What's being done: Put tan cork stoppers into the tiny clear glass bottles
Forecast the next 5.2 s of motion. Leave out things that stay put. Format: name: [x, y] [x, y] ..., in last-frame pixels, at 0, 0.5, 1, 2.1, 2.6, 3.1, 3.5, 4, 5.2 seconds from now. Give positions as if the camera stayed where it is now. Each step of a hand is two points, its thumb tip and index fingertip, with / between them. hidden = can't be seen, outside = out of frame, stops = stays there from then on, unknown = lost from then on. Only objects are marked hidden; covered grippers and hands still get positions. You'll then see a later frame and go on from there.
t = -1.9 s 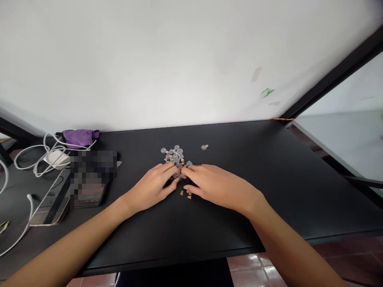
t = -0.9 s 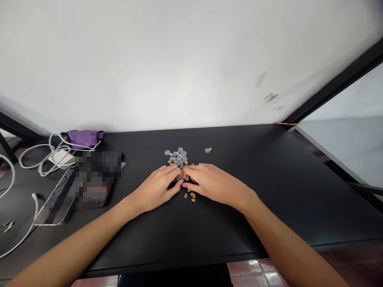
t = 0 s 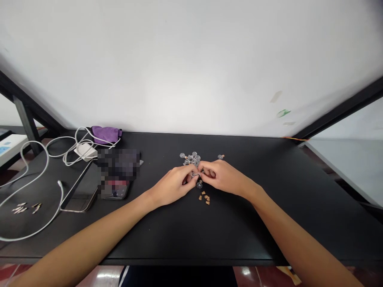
left hand: [197, 178]/[197, 180] [195, 167]/[193, 170] [196, 167]/[194, 169] [197, 168]/[195, 170] [197, 168]/[194, 170] [196, 168]/[195, 170] [196, 169]/[194, 170] [196, 170]/[194, 172] [195, 173]/[197, 174]
right hand: [201, 175]/[205, 179] [203, 190]/[205, 188] [202, 189]/[203, 188] [210, 198]/[210, 198] [211, 200]/[210, 198] [209, 191]/[209, 188] [201, 192]/[201, 189] [198, 188]/[202, 191] [197, 186]/[203, 188]

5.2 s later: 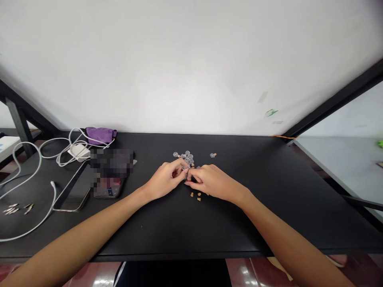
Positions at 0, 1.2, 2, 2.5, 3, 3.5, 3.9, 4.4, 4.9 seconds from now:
left hand: [187, 170]/[188, 171] [187, 176]/[188, 178] stops
right hand: [188, 183]/[194, 185] [190, 184]/[200, 190] [192, 188]/[197, 190] [192, 189]/[196, 191] stops

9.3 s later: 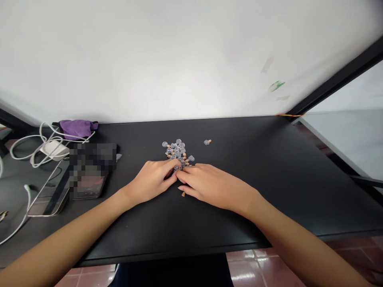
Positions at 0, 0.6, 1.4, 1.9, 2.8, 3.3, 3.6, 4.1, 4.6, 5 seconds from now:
right hand: [182, 188]/[183, 184] [183, 188]/[182, 184] [183, 189]/[181, 184] [184, 190]/[182, 185] [183, 189]/[184, 185] [178, 181]/[186, 185] [178, 167]/[186, 174] [177, 162]/[186, 169] stops

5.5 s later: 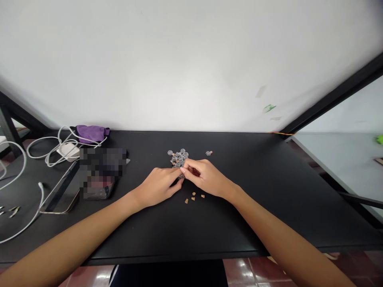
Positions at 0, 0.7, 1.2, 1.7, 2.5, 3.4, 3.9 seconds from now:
right hand: [183, 169]/[191, 176] [182, 174]/[191, 180] [182, 174]/[191, 181] [182, 174]/[192, 180] [185, 179]/[190, 180] [185, 181]/[189, 184] [186, 182]/[190, 183]

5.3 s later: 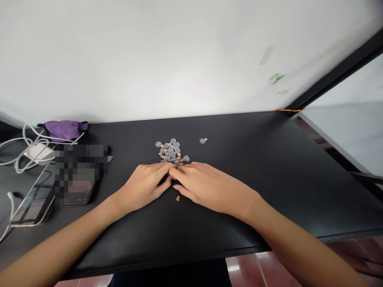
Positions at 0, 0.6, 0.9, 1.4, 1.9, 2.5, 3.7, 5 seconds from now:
right hand: [178, 185]/[177, 185] [175, 181]/[178, 185] [173, 179]/[175, 184] [172, 163]/[183, 168] [180, 150]/[193, 159] [180, 145]/[196, 155] [173, 159]/[187, 166] [173, 162]/[187, 170]

